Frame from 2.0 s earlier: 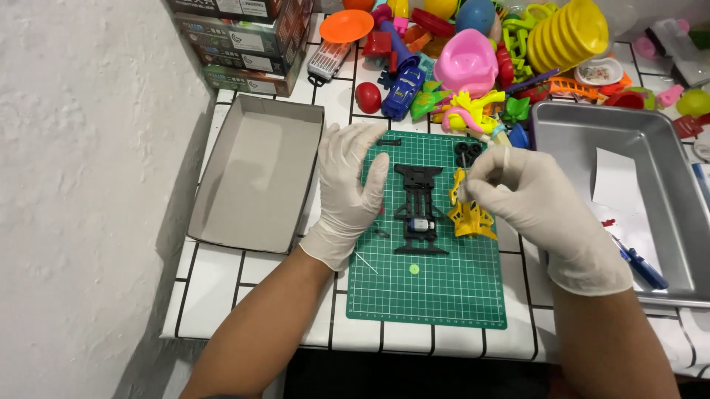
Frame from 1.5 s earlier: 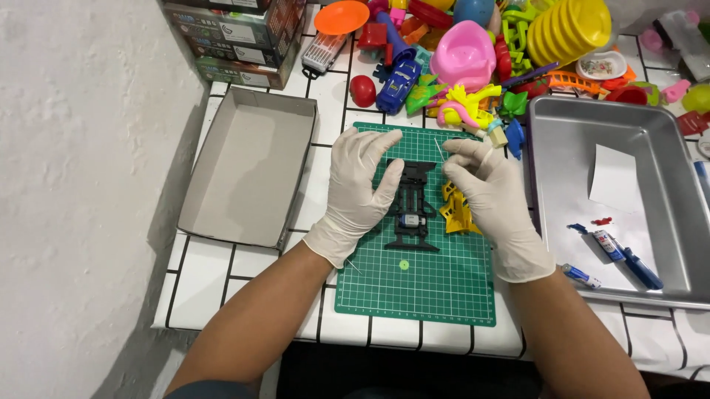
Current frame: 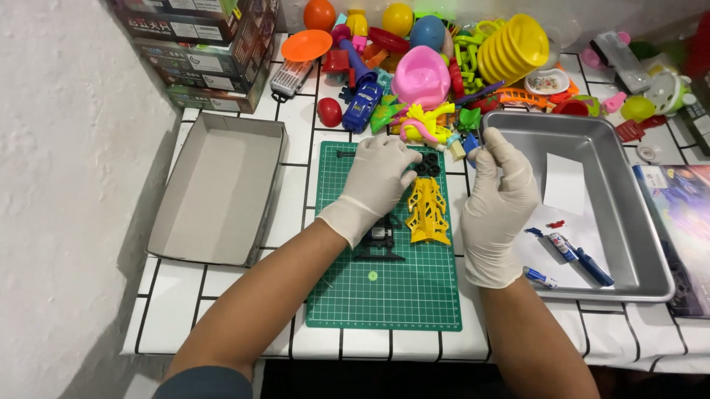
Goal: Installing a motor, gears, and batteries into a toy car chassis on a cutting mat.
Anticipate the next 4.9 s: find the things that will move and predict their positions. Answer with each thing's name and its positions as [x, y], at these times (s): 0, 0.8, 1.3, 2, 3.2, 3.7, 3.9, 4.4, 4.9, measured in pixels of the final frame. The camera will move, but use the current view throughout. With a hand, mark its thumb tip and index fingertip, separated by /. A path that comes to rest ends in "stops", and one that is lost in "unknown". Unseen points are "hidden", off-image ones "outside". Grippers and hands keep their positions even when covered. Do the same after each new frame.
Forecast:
thin metal axle: hidden [472, 152] [378, 191] [374, 198] [376, 202] [380, 194] [377, 180] [374, 159] [397, 170]
small black wheel: [420, 168] [416, 158] [355, 183] [356, 193] [363, 199] [367, 194] [360, 185] [350, 178] [370, 192]
left hand: [413, 172]/[415, 162] [417, 168]/[418, 153] [360, 188]/[361, 167] [366, 198]/[367, 177] [367, 207]/[376, 180] [377, 201]/[383, 176] [369, 191]/[369, 166] [363, 182]/[354, 164] [378, 199]/[373, 177]
right hand: [482, 149]/[488, 134] [488, 148]/[482, 142] [391, 195]/[385, 188] [384, 199]/[379, 192] [390, 203]/[384, 206] [392, 199]/[385, 195] [400, 184]/[397, 162] [394, 189]/[387, 174] [371, 200]/[376, 178]

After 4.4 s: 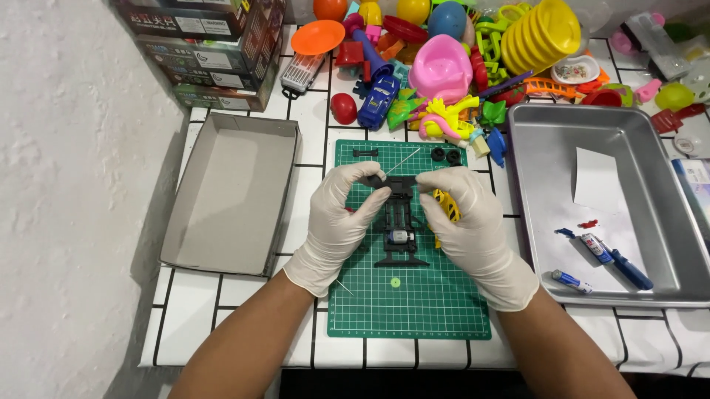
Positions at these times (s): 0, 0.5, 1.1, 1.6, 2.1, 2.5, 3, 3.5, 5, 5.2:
black toy car chassis with motor: [399, 221] [399, 221] [401, 221] [399, 219] [379, 201] [386, 194] stops
thin metal axle: [403, 162] [427, 174] [475, 140] [476, 143] [472, 143] [466, 145] [423, 165] [423, 209] [412, 216] [410, 217]
small black wheel: [376, 183] [397, 197] [462, 167] [465, 167] [468, 166] [460, 168] [432, 190] [432, 229] [418, 233] [416, 233]
left hand: [391, 187]/[381, 168] [407, 205]/[401, 182] [396, 203]/[409, 161] [386, 195]/[398, 161] [365, 182]/[362, 153] [367, 185]/[355, 157] [362, 193]/[345, 161] [384, 206]/[389, 159] [393, 218]/[397, 178] [393, 219]/[399, 179]
right hand: [422, 193]/[416, 178] [398, 205]/[404, 183] [458, 170]/[468, 156] [460, 169]/[472, 156] [460, 167]/[473, 152] [457, 171]/[467, 157] [435, 192]/[431, 176] [433, 235]/[429, 225] [415, 237]/[420, 230] [415, 239]/[420, 230]

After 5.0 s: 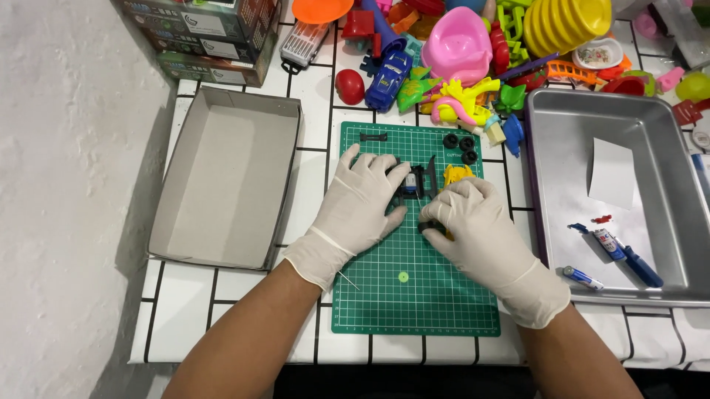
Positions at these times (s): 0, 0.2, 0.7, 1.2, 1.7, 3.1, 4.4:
thin metal axle: [423, 207] [420, 208] [418, 204] [420, 206] [419, 203] [419, 199] [418, 191]
small light green gear: [403, 277] [403, 277] [405, 276] [410, 216] [414, 159] hidden hidden
left hand: [402, 209]/[409, 166] [403, 211]/[411, 167] [407, 285]/[397, 275] [412, 269]/[406, 269] [413, 166]/[415, 165] [411, 168]/[406, 174] [410, 164]/[409, 174]

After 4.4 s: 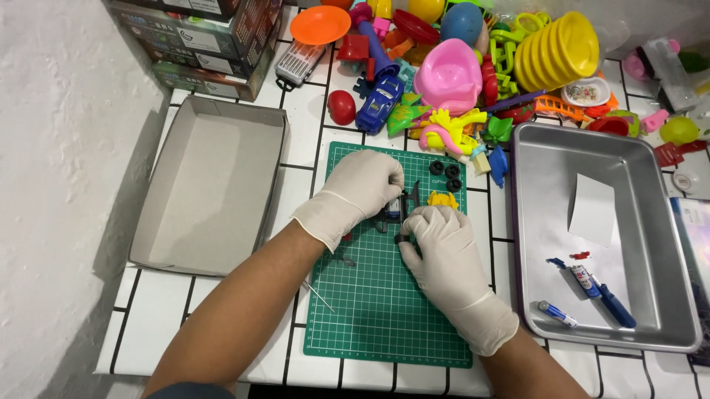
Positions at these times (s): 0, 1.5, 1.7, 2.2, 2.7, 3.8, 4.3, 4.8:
black toy car chassis with motor: [387, 208] [382, 241] [385, 244] [386, 230] [389, 230] [382, 229] stops
thin metal axle: [402, 215] [413, 204] [415, 199] stops
small black wheel: [403, 238] [439, 226] [443, 220] [440, 207] [443, 203] stops
left hand: [395, 189]/[392, 199] [386, 195]/[388, 179] [396, 210]/[389, 177] [386, 201]/[383, 185] [383, 208]/[380, 196] [384, 202]/[386, 181] [382, 201]/[382, 182] [383, 202]/[381, 184]
right hand: [405, 245]/[408, 238] [442, 226]/[442, 210] [442, 220]/[439, 203] [431, 217]/[443, 188] [438, 211]/[444, 186] [435, 210]/[442, 188] [440, 211]/[445, 189] [434, 207]/[435, 186]

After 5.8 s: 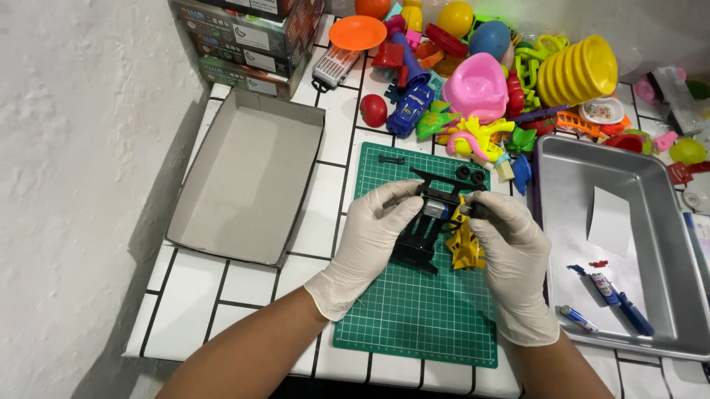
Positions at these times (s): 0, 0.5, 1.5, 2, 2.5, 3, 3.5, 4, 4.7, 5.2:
black toy car chassis with motor: [427, 223] [427, 226] [430, 235] [421, 214] [419, 200] [423, 199] [449, 198] [464, 233] [421, 185] [406, 171]
thin metal axle: [448, 203] [448, 203] [446, 211] [421, 185] [409, 168] [408, 168] [427, 174] [430, 252] [428, 226] [412, 212]
small black wheel: [477, 211] [477, 211] [468, 215] [446, 182] [430, 160] [427, 159] [443, 156] [420, 232] hidden hidden
small light green gear: hidden hidden hidden [405, 189] [392, 177] [403, 184] [415, 192] [424, 206] [436, 227] [425, 210]
left hand: [424, 199]/[424, 183] [425, 200]/[424, 183] [430, 207]/[429, 192] [402, 186]/[401, 177] [396, 180]/[394, 175] [399, 184]/[392, 185] [430, 207]/[414, 178] [418, 201]/[449, 230] [438, 207]/[443, 198] [429, 193]/[436, 180]
right hand: [471, 218]/[481, 195] [471, 220]/[484, 195] [458, 225]/[474, 198] [452, 233]/[475, 183] [436, 236]/[454, 192] [446, 228]/[460, 192] [478, 210]/[498, 178] [502, 211]/[527, 173] [442, 233]/[445, 216] [497, 204]/[495, 190]

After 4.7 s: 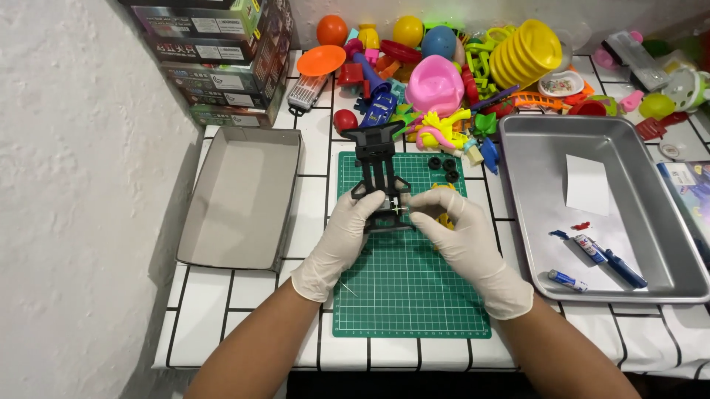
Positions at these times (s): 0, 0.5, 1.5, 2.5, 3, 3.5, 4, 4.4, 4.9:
black toy car chassis with motor: [378, 175] [361, 165] [368, 171] [372, 178] [368, 184] [370, 186] [371, 187] stops
thin metal axle: [390, 209] [373, 199] [374, 204] [379, 210] [380, 211] [377, 215] stops
small light green gear: [398, 209] [384, 196] [387, 202] [390, 207] [389, 208] [390, 211] stops
small black wheel: [451, 176] [452, 176] [453, 176] [408, 201] [405, 204] [403, 208] [403, 210] [404, 213] [404, 216]
left hand: [395, 191]/[400, 183] [383, 180]/[390, 169] [348, 169]/[377, 168] [363, 174]/[382, 167] [357, 168]/[380, 167] [356, 168]/[379, 172] [360, 169]/[382, 175] [362, 170]/[385, 178] [364, 173]/[390, 179]
right hand: [408, 215]/[408, 200] [454, 182]/[448, 169] [452, 181]/[450, 173] [413, 207]/[408, 188] [406, 209]/[403, 192] [406, 211]/[404, 195] [404, 212]/[401, 198] [403, 217]/[403, 202] [403, 221]/[405, 206]

